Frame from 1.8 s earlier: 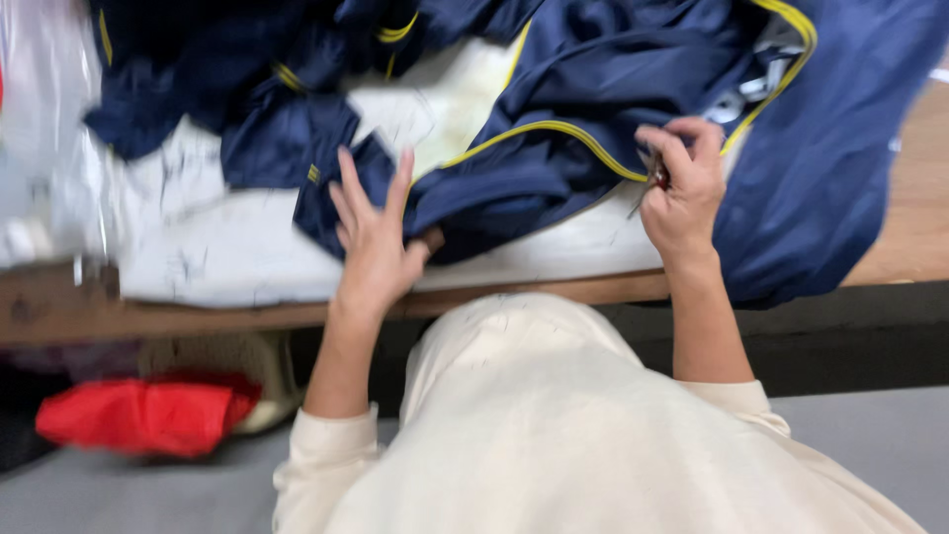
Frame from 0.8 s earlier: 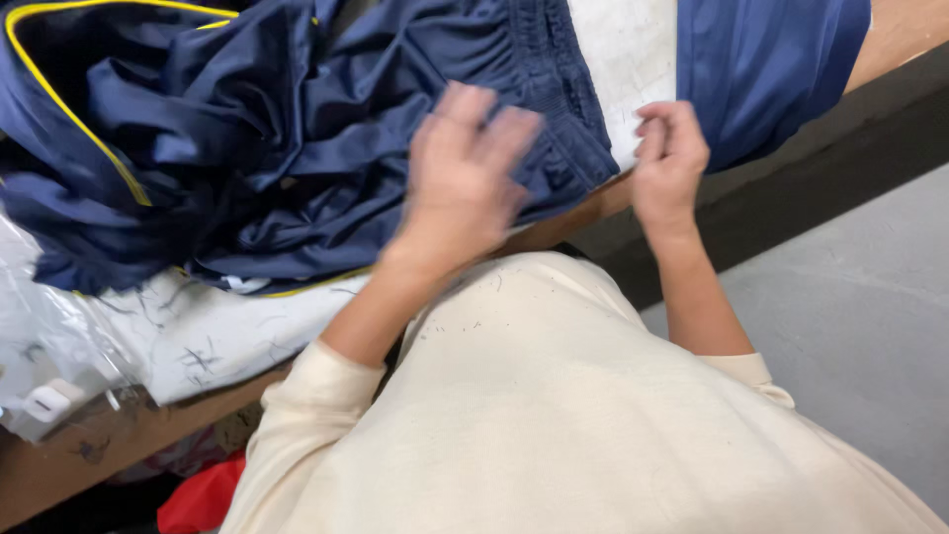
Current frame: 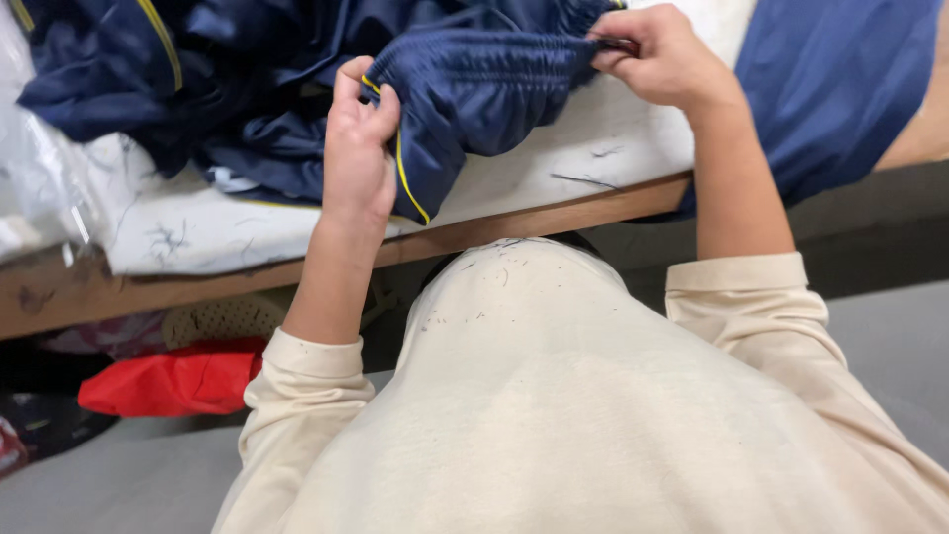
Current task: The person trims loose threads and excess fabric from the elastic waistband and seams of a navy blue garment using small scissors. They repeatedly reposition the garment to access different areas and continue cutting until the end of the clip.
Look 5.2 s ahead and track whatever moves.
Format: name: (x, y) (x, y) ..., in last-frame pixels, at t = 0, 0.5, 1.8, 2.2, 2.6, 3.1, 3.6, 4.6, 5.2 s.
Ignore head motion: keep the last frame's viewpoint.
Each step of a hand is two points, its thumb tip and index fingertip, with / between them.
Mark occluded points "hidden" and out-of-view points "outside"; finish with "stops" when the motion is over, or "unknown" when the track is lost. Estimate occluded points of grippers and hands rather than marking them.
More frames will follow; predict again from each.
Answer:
small metal thread snips: (605, 42) (708, 37) hidden hidden outside outside outside hidden hidden
navy track pants with yellow piping: (445, 111) (446, 136) (678, 79) outside (645, 5) outside outside hidden hidden
navy track pants with yellow piping: (838, 89) (838, 89) (838, 89) (838, 89) (838, 89) outside outside (692, 51) (592, 84)
left hand: (401, 90)/(383, 62) (345, 142)/(338, 136) (509, 126)/(543, 43) outside (562, 167)/(573, 137) unknown
right hand: (601, 59)/(596, 50) (664, 50)/(658, 53) (939, 33)/outside outside outside outside outside outside outside

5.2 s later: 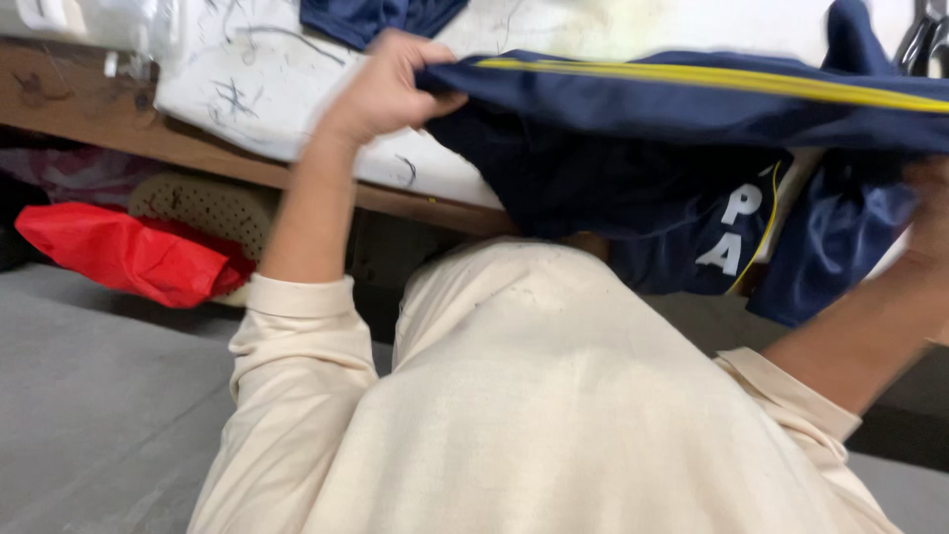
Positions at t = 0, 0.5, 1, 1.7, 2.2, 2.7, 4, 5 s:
small metal thread snips: hidden (757, 127) (632, 85) (616, 57) (588, 52) (644, 109) (600, 39) (588, 37)
navy track pants with yellow piping: (697, 148) (690, 129) (695, 138) (712, 142) (712, 142) (701, 144) (722, 115) (722, 115)
left hand: (470, 91)/(483, 69) (492, 118)/(453, 51) (508, 61)/(471, 13) (562, 44)/(557, 51) (558, 46)/(555, 50) (495, 107)/(471, 67) (541, 46)/(540, 45) (557, 9)/outside
right hand: (894, 125)/(917, 103) (715, 126)/(745, 85) (620, 89)/(627, 77) (601, 57)/(622, 39) (583, 54)/(602, 55) (631, 114)/(644, 119) (588, 57)/(602, 12) (583, 51)/(599, 41)

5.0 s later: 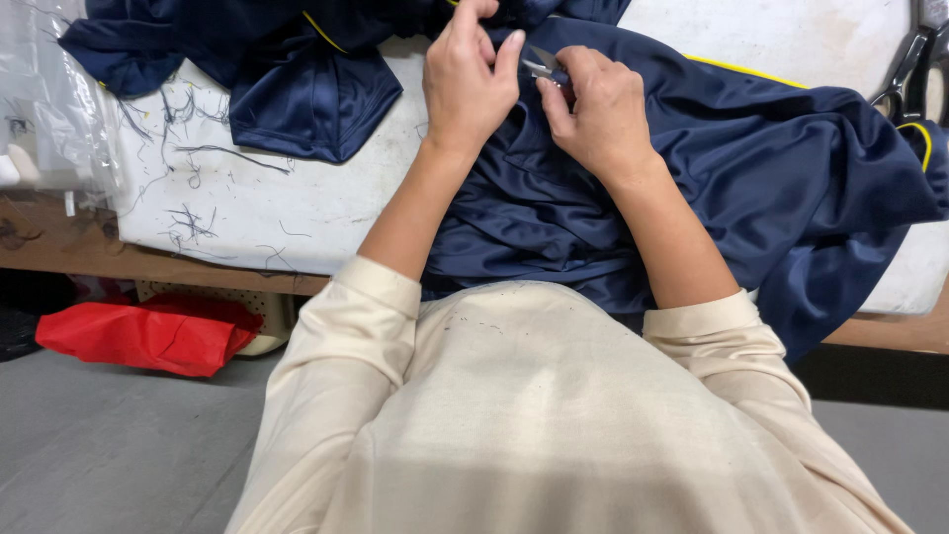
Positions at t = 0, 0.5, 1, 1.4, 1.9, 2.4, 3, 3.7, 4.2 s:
small metal thread snips: (546, 67) (595, 12) (566, 65) (532, 63) (638, 39) (594, 70) (640, 85) (716, 27) (615, 72)
navy track pants with yellow piping: (497, 15) (552, 15) (560, 19) (557, 18) (522, 10) (556, 15) (578, 15) (564, 4) outside
left hand: (508, 39)/(491, 25) (518, 62)/(512, 66) (517, 67)/(518, 76) (517, 70)/(521, 76) (502, 50)/(489, 2) (538, 76)/(551, 11) (569, 109)/(578, 8) (556, 97)/outside (554, 94)/outside
right hand: (542, 82)/(557, 69) (556, 18)/(561, 24) (563, 81)/(584, 45) (538, 73)/(559, 53) (606, 31)/(630, 21) (554, 64)/(570, 49) (585, 82)/(591, 40) (660, 71)/(643, 31) (588, 91)/(637, 68)

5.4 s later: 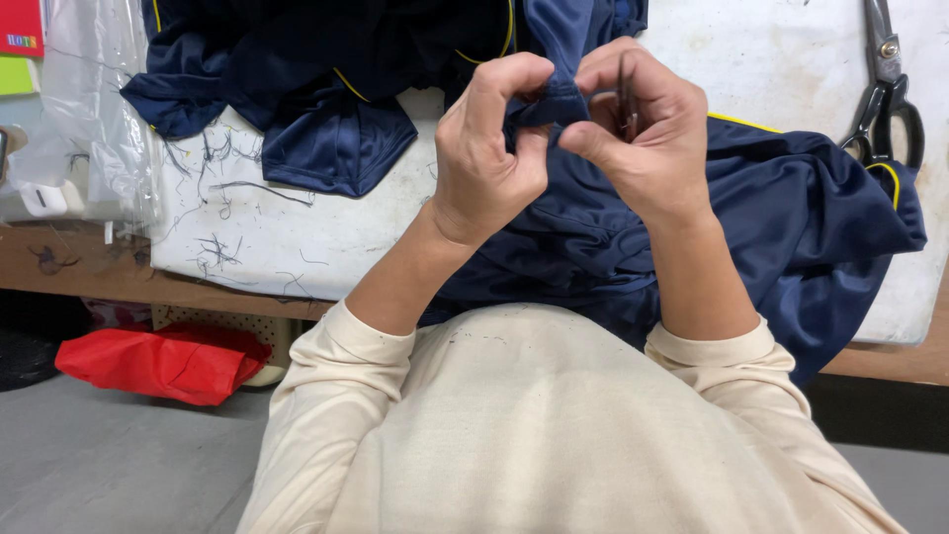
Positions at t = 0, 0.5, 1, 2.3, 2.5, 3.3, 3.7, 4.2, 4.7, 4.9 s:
small metal thread snips: (626, 98) (596, 101) (638, 92) outside outside outside (658, 44) (668, 12) (664, 16) (652, 18)
navy track pants with yellow piping: (560, 52) (552, 43) (551, 45) (542, 6) outside outside outside outside outside outside
left hand: (546, 105)/(542, 69) (522, 98)/(514, 64) (524, 93)/(521, 61) (529, 40)/(531, 67) (520, 26)/(540, 44) (557, 62)/(545, 59) (540, 24)/(534, 38) (545, 28)/(541, 44) (560, 29)/(549, 43) (561, 29)/(551, 45)
right hand: (563, 123)/(587, 104) (582, 108)/(603, 101) (611, 99)/(623, 102) (577, 31)/(579, 32) (582, 32)/(576, 17) outside/(600, 14) (598, 41)/(613, 63) (606, 37)/(625, 55) (599, 51)/(641, 67) (596, 60)/(629, 62)

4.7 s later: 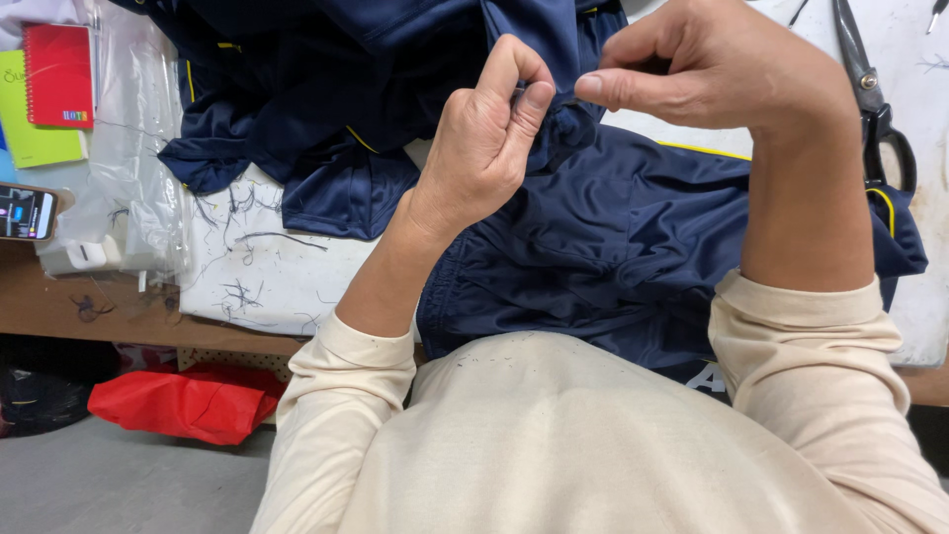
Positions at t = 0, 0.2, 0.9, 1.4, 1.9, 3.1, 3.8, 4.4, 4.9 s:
small metal thread snips: (647, 65) (635, 69) (628, 69) (586, 89) (592, 53) hidden hidden (566, 176) (598, 205)
navy track pants with yellow piping: (546, 52) (547, 46) (549, 35) (524, 80) (526, 55) (565, 87) (599, 55) hidden hidden
left hand: (549, 83)/(541, 96) (550, 83)/(542, 97) (561, 75)/(552, 85) (448, 12)/(454, 31) (565, 140)/(546, 123) (486, 134)/(503, 37) (528, 146)/(542, 63) (506, 165)/(475, 135) (425, 221)/(413, 215)
right hand: (588, 100)/(630, 111) (585, 108)/(618, 107) (588, 105)/(620, 85) (564, 131)/(561, 123) (581, 87)/(569, 102) (675, 5)/(685, 24) (667, 11)/outside (547, 182)/(553, 186) (573, 198)/(580, 195)

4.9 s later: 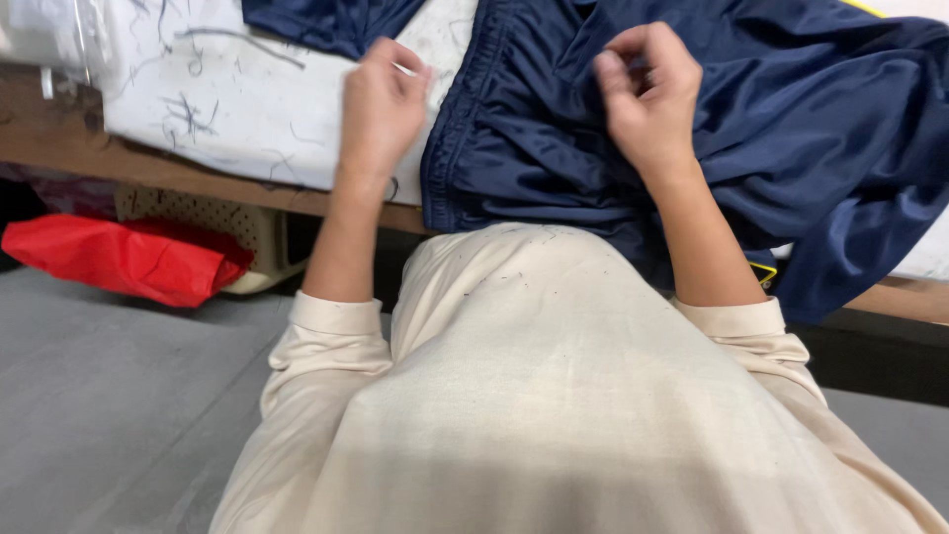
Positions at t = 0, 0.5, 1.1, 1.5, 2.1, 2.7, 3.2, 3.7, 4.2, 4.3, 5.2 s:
small metal thread snips: (638, 70) (601, 85) (495, 85) (514, 67) (472, 67) (451, 59) (462, 52) (533, 26) (552, 45) (565, 59) (560, 115)
navy track pants with yellow piping: (704, 126) (694, 127) (681, 121) (680, 114) (678, 105) (688, 111) (686, 109) (681, 105) (687, 117) (689, 119) (715, 127)
left hand: (426, 65)/(411, 56) (472, 69)/(452, 78) (461, 48)/(457, 59) (434, 17)/(441, 40) (436, 9)/(442, 36) (434, 8)/(438, 38) (423, 4)/(429, 33) unknown
right hand: (610, 57)/(620, 54) (576, 89)/(596, 74) (489, 96)/(503, 82) (506, 73)/(521, 69) (469, 72)/(489, 72) (459, 66)/(472, 53) (467, 65)/(484, 50) (502, 25)/(517, 39) (526, 42)/(533, 54) (523, 71)/(532, 60) (547, 117)/(571, 113)

